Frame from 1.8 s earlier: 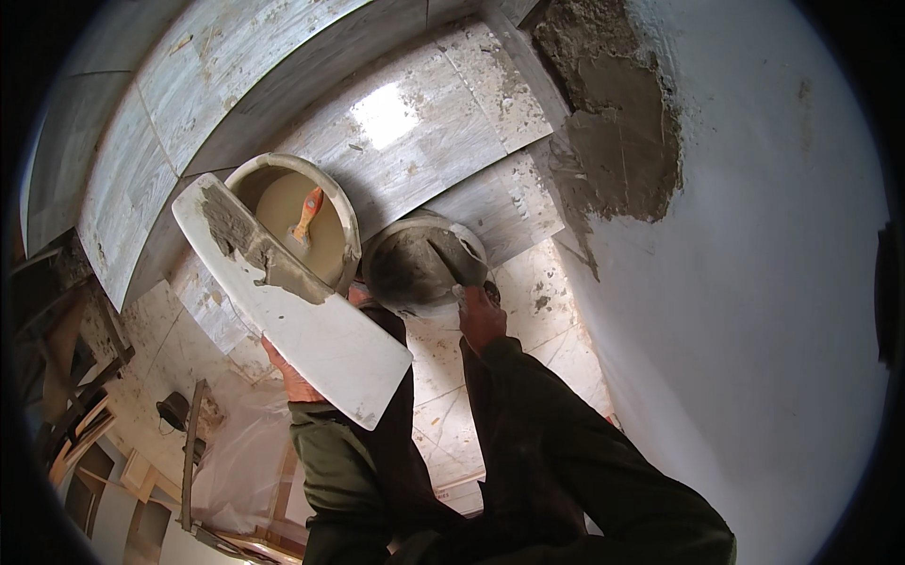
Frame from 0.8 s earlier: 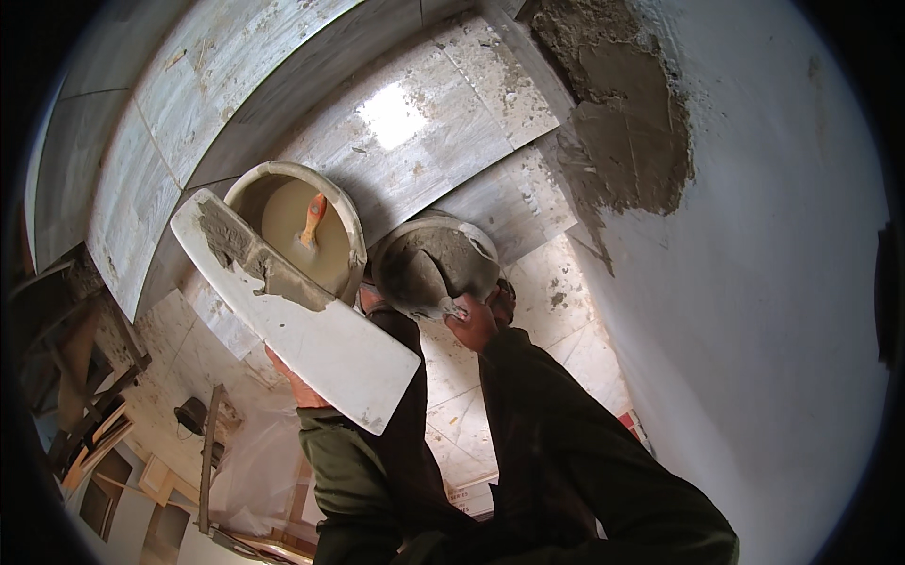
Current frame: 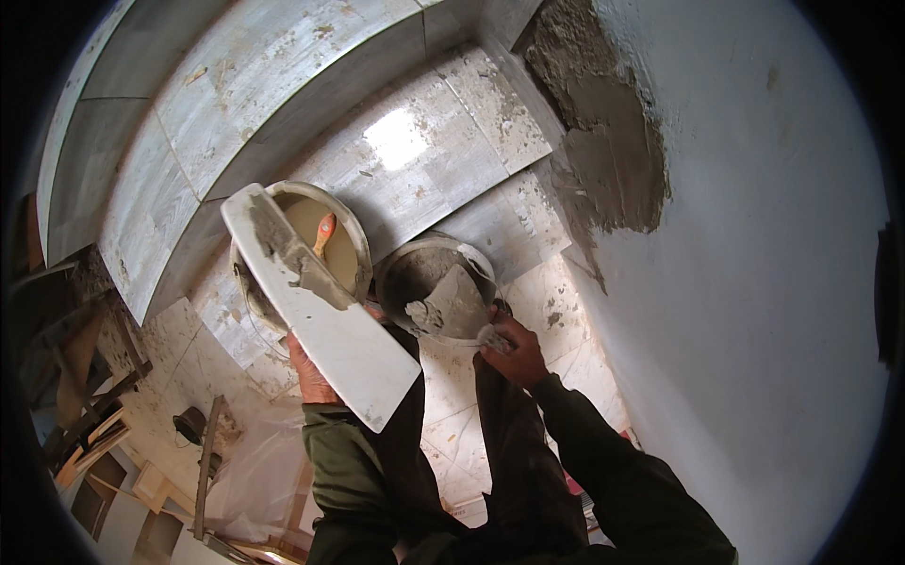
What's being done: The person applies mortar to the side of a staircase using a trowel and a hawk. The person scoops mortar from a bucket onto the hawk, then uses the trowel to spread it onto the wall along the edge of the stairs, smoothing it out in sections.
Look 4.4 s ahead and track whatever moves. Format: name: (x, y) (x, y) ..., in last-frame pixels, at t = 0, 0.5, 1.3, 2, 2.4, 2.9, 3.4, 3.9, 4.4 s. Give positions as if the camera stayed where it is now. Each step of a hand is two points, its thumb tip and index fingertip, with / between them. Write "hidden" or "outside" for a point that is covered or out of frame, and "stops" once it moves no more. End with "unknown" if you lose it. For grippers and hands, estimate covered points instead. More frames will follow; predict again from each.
white rectangular plastering hawk: (318, 308) (370, 286) (370, 284) (373, 282) (375, 277) (372, 279) (403, 264) (392, 258) (369, 281)
metal mortar trowel: (458, 308) (586, 181) (624, 175) (630, 163) (586, 113) (605, 132) (598, 125) (656, 161) (558, 122)
left hand: (284, 326)/(311, 296) (341, 293)/(363, 275) (328, 286)/(360, 280) (350, 291)/(359, 273) (336, 281)/(366, 275) (349, 287)/(361, 270) (374, 271)/(392, 260) (358, 275)/(376, 259) (351, 293)/(365, 277)
right hand: (485, 348)/(494, 332) (588, 248)/(580, 243) (629, 221)/(610, 235) (643, 206)/(619, 218) (603, 174)/(590, 200) (625, 183)/(605, 207) (620, 172)/(611, 205) (668, 213)/(648, 239) (552, 165)/(555, 179)

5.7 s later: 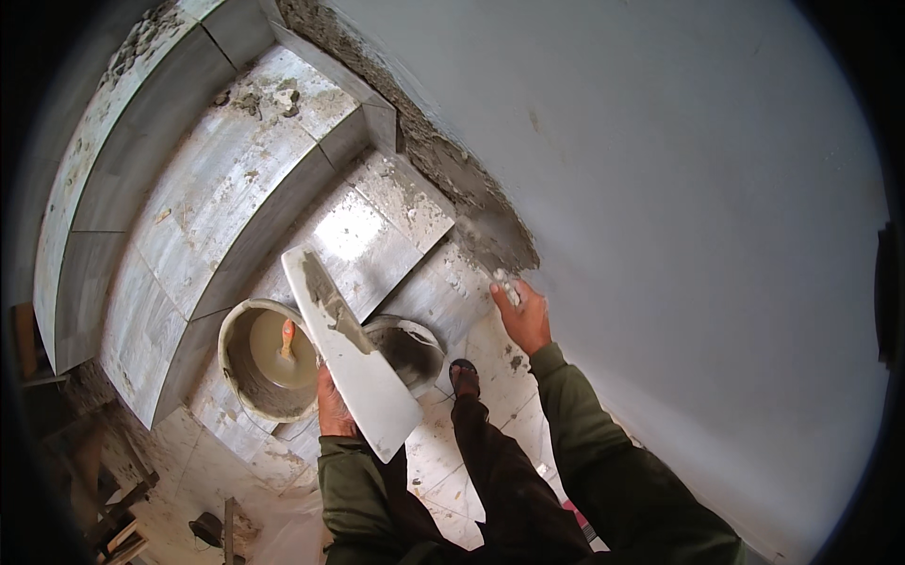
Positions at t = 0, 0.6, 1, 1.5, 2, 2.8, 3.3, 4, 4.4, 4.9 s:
white rectangular plastering hawk: (349, 355) (387, 342) (389, 344) (379, 347) (366, 346) (383, 365) (393, 367) (386, 372) (390, 373) (370, 369)
metal mortar trowel: (484, 256) (402, 312) (424, 315) (461, 310) (474, 343) (423, 339) (476, 258) (480, 233) (480, 240) (476, 198)
left hand: (326, 358)/(343, 345) (357, 349)/(383, 333) (357, 357)/(381, 341) (365, 363)/(385, 347) (363, 363)/(378, 347) (372, 391)/(382, 370) (379, 391)/(388, 368) (374, 395)/(383, 372) (376, 394)/(385, 372) (354, 396)/(359, 369)
right hand: (494, 288)/(502, 286) (448, 319)/(433, 292) (487, 321)/(459, 305) (492, 344)/(477, 332) (510, 376)/(500, 392) (463, 371)/(459, 392) (475, 307)/(472, 306) (488, 263)/(486, 279) (487, 276)/(496, 291) (491, 230)/(516, 217)

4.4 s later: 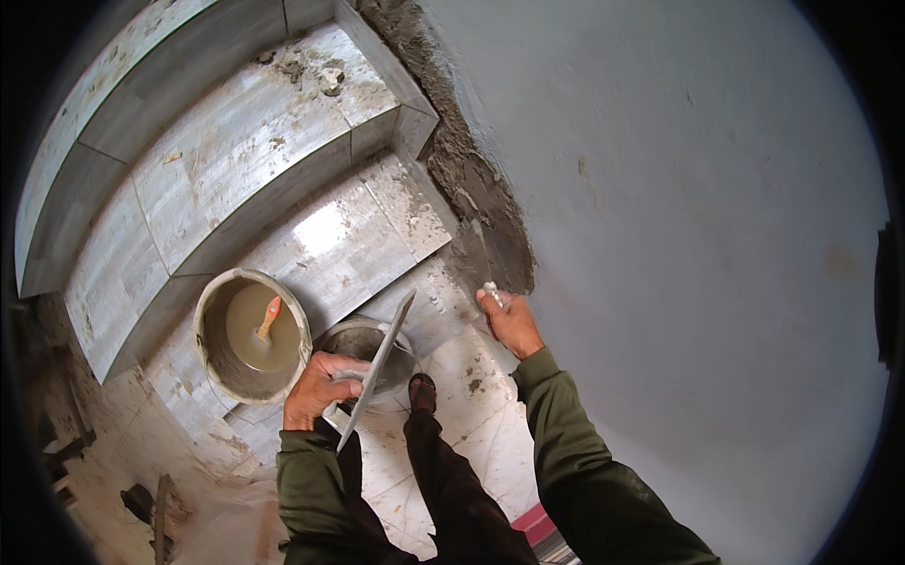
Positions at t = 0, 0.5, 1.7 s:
white rectangular plastering hawk: (376, 370) (361, 362) (313, 382)
metal mortar trowel: (479, 260) (486, 220) (488, 223)
left hand: (359, 388)/(370, 368) (339, 386)/(348, 360) (300, 413)/(312, 384)
right hand: (480, 294)/(484, 310) (495, 252)/(519, 245) (495, 231)/(516, 227)

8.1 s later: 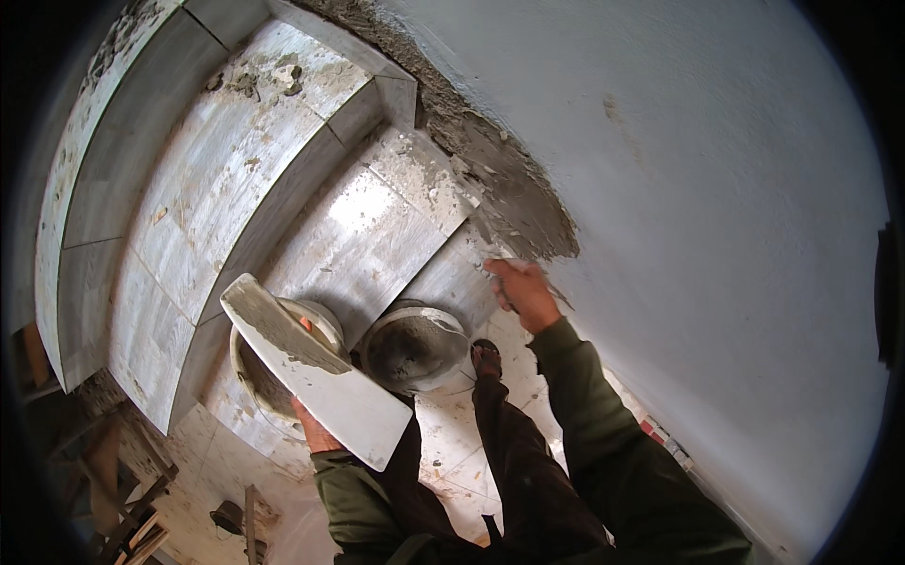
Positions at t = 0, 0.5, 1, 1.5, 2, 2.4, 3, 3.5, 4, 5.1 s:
white rectangular plastering hawk: hidden hidden (326, 369) (326, 353) (302, 363) (303, 367) (330, 357) (352, 352) (355, 349) (413, 327)
metal mortar trowel: (472, 246) (471, 193) (514, 233) (498, 204) (489, 170) (483, 164) (497, 211) (467, 194) (515, 275) (415, 301)
right hand: (492, 260)/(487, 271) (485, 228)/(476, 234) (529, 268)/(523, 282) (514, 223)/(540, 216) (495, 172)/(511, 151) (494, 157)/(504, 137) (513, 245)/(532, 237) (467, 234)/(479, 236) (511, 300)/(523, 294) (478, 304)/(457, 277)

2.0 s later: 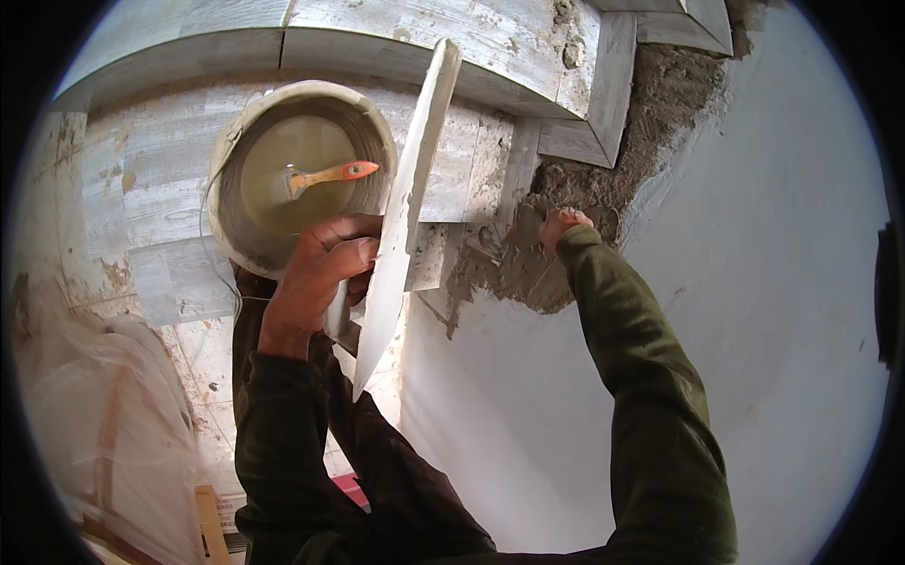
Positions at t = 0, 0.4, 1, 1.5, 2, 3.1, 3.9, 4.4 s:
white rectangular plastering hawk: (402, 216) (395, 220) (405, 234) (363, 237) (371, 238) (436, 268) (394, 246) (435, 273)
metal mortar trowel: (534, 219) (541, 215) (509, 242) (497, 211) (473, 287) (484, 258) (489, 345) (500, 300)
left hand: (375, 242)/(397, 229) (366, 247)/(390, 232) (392, 248)/(403, 249) (351, 233)/(351, 229) (358, 239)/(359, 230) (416, 251)/(437, 259) (353, 250)/(383, 256) (425, 272)/(429, 275)
right hand: (542, 226)/(555, 224) (558, 222)/(567, 217) (501, 270)/(509, 276) (476, 234)/(473, 241) (462, 302)/(465, 304) (498, 294)/(524, 271) (501, 388)/(526, 360) (504, 358)/(530, 328)

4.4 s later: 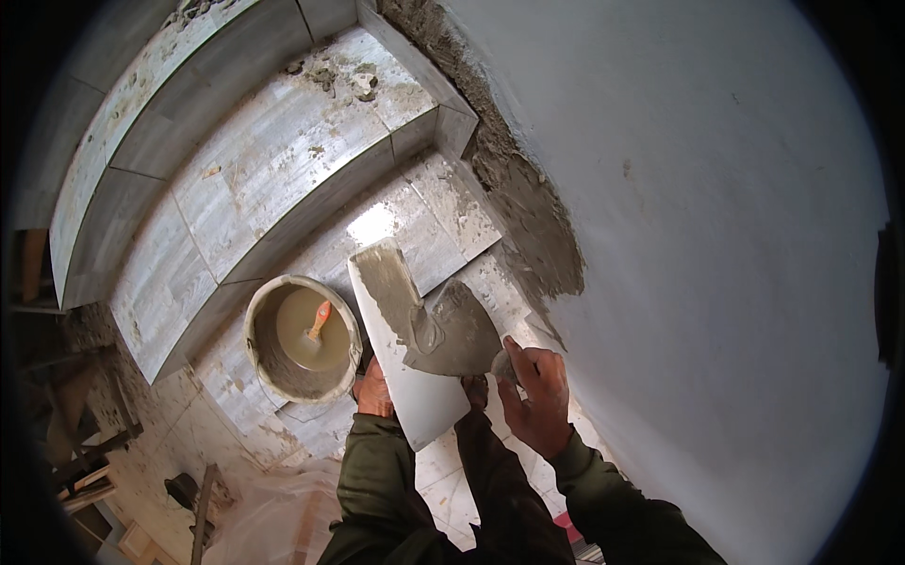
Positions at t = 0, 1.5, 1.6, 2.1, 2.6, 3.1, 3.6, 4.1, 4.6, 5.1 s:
white rectangular plastering hawk: (406, 345) (408, 375) (403, 375) (398, 370) (399, 365) (389, 367) (396, 364) (390, 364) (386, 362) (406, 363)
metal mortar trowel: (457, 338) (519, 262) (521, 286) (500, 248) (499, 222) (532, 299) (526, 265) (491, 208) (543, 325) (546, 305)
left hand: (385, 353)/(408, 346) (394, 392)/(397, 379) (387, 391)/(388, 376) (388, 384)/(376, 371) (387, 379)/(374, 363) (378, 379)/(367, 367) (384, 374)/(382, 368) (381, 374)/(378, 363) (378, 373)/(378, 363) (394, 381)/(401, 373)
right hand: (507, 383)/(509, 343) (518, 292)/(522, 283) (517, 307)/(522, 296) (497, 270)/(502, 262) (494, 263)/(500, 254) (529, 334)/(534, 322) (524, 296)/(530, 283) (485, 246)/(491, 237) (542, 359)/(545, 351) (545, 340)/(548, 331)

